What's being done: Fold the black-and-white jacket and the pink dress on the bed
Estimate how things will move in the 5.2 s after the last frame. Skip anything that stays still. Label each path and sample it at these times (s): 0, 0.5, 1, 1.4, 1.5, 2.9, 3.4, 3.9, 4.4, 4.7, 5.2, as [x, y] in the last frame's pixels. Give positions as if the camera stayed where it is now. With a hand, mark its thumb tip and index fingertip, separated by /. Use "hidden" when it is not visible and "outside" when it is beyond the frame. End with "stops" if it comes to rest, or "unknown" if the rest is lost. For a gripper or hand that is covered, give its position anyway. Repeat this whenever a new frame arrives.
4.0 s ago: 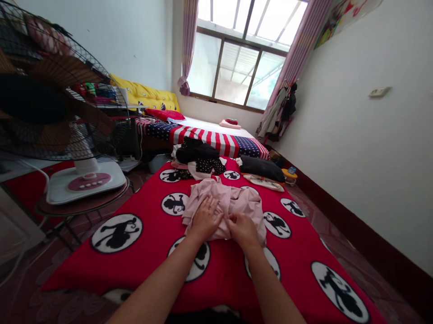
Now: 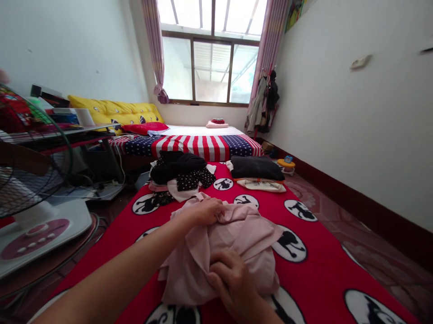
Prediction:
pink dress: [222, 250] [220, 250] [221, 247] [221, 242] [221, 239] [222, 249] [222, 249] [221, 247] [220, 247] [221, 249] [220, 250]
left hand: [219, 220]/[224, 219] [220, 191]/[217, 194] [210, 203]/[202, 206] unknown
right hand: [213, 272]/[212, 278] [242, 209]/[245, 208] [248, 207]/[252, 204] [265, 198]/[263, 197] unknown

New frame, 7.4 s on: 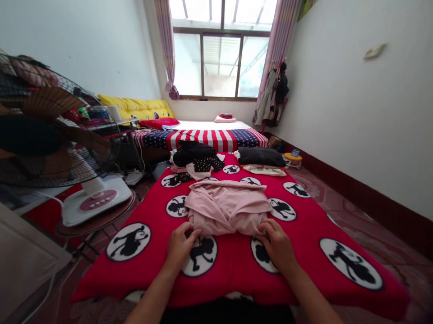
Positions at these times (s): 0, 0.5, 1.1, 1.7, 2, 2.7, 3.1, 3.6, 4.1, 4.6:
left hand: [200, 229]/[196, 236] [194, 229]/[192, 234] [196, 229]/[195, 234] [194, 232]/[191, 238] [194, 232]/[191, 238] [192, 210]/[196, 211] [194, 181]/[192, 189] [202, 187]/[201, 181] [191, 189]/[196, 191] [188, 189]/[192, 190]
right hand: [261, 234]/[260, 232] [264, 236]/[263, 239] [194, 202]/[192, 203] [218, 191]/[219, 191] [211, 197]/[212, 189] [259, 199]/[258, 197] [256, 185]/[258, 191] [256, 193]/[252, 186] [267, 193]/[263, 195] [274, 196]/[269, 198]

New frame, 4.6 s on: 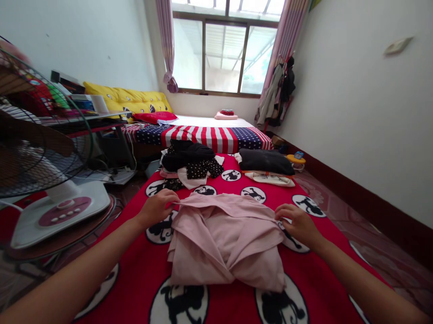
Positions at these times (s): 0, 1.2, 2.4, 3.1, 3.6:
left hand: [175, 204]/[180, 205] [171, 216]/[175, 218] [175, 193]/[174, 190] [195, 216]/[194, 215] [188, 199]/[183, 193]
right hand: [283, 217]/[277, 219] [280, 229]/[276, 222] [255, 199]/[251, 197] [264, 207]/[261, 200] [264, 194]/[268, 183]

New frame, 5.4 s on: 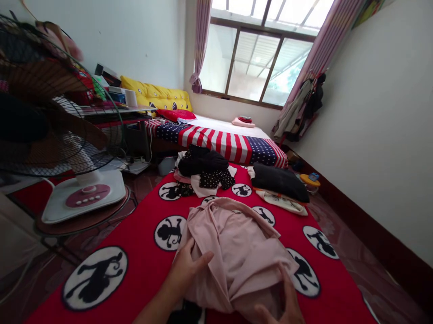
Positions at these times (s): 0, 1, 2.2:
pink dress: [235, 258] [232, 204] [232, 256]
left hand: [213, 251]/[205, 232] [200, 189]/[199, 189] [195, 252]/[196, 242]
right hand: [257, 297]/[279, 265] [273, 224]/[280, 218] [263, 284]/[258, 281]

